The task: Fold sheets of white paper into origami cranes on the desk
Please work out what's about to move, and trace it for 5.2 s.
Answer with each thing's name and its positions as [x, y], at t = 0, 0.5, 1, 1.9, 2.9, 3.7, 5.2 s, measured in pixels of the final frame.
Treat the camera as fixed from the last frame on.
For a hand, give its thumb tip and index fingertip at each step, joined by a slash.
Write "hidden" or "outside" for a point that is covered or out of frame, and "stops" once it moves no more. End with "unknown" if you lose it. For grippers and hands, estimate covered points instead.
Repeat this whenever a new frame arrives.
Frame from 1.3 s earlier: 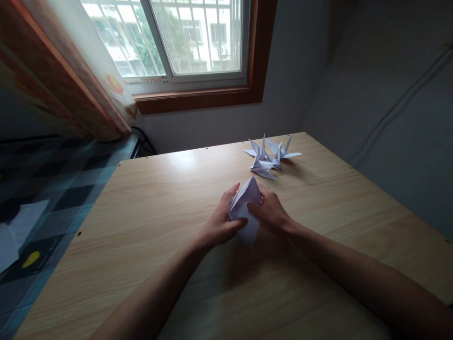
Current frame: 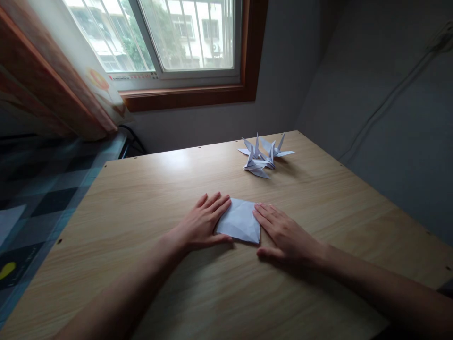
partly folded white paper sheet: [239, 220] [238, 217] [236, 210] [234, 202] [233, 199] [236, 198] [240, 199]
left hand: [232, 242]/[231, 202] [230, 235]/[232, 203] [234, 222]/[235, 208] [217, 215]/[223, 209] [232, 200]/[230, 154] [235, 209]/[240, 200] [234, 226]/[241, 222]
right hand: [257, 254]/[252, 215] [254, 237]/[243, 219] [245, 209]/[239, 210] [243, 216]/[245, 222] [248, 218]/[240, 220] [244, 222]/[236, 219] [246, 192]/[248, 167]

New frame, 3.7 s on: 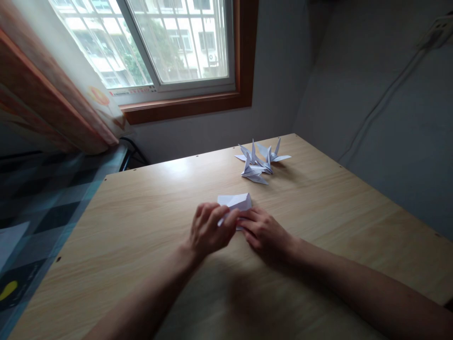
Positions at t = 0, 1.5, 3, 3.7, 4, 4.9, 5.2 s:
partly folded white paper sheet: [234, 206] [239, 207] [219, 202] [237, 220] [235, 218] [234, 215] [234, 214]
left hand: [233, 217]/[237, 209] [234, 235]/[241, 230] [217, 203]/[220, 207] [214, 241]/[234, 225] [232, 249]/[231, 225] [233, 232]/[230, 227] [227, 219]/[222, 225]
right hand: [244, 231]/[236, 227] [245, 199]/[245, 173] [231, 204]/[243, 183] [243, 210]/[226, 194] [244, 230]/[237, 218] [253, 227]/[255, 232] [247, 230]/[251, 230]

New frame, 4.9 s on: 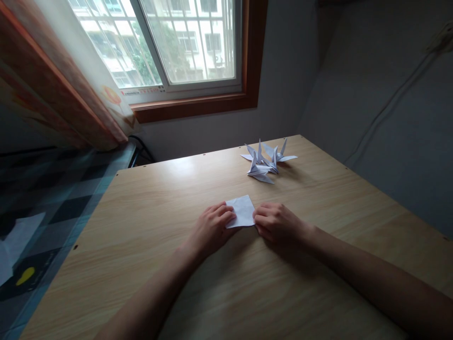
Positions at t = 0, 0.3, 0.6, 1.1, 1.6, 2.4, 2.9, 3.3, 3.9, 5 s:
partly folded white paper sheet: [240, 212] [240, 211] [238, 212] [239, 210] [240, 210] [241, 216] [238, 217] [239, 215] [242, 222] [238, 212]
left hand: [239, 228]/[235, 223] [233, 215]/[228, 221] [232, 226]/[233, 223] [235, 216]/[229, 220] [232, 212]/[227, 211] [236, 233]/[237, 213] [237, 235]/[238, 215] [242, 241]/[238, 212] [237, 246]/[231, 221] [228, 221]/[226, 227]
right hand: [258, 224]/[260, 229] [252, 227]/[256, 227] [254, 226]/[253, 228] [251, 222]/[253, 226] [254, 227]/[247, 225] [264, 221]/[244, 210] [240, 207]/[236, 206] [243, 212]/[240, 197] [255, 232]/[255, 223] [255, 229]/[248, 222]

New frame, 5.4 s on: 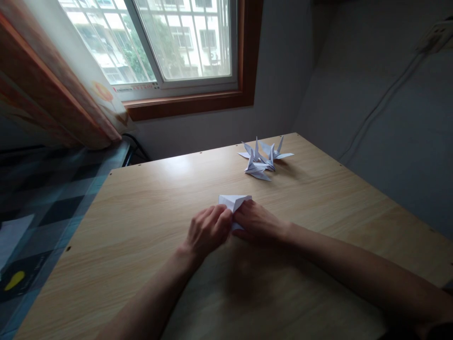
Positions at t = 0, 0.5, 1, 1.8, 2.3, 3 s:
partly folded white paper sheet: [234, 207] [234, 197] [231, 203] [234, 203] [232, 199] [238, 200]
left hand: [227, 216]/[229, 218] [236, 205]/[241, 200] [228, 227]/[229, 213] [225, 209]/[222, 210] [221, 198]/[216, 169] [234, 227]/[237, 217]
right hand: [233, 233]/[232, 219] [232, 231]/[229, 224] [238, 223]/[233, 221] [248, 218]/[239, 221] [249, 223]/[241, 227] [246, 229]/[235, 225]

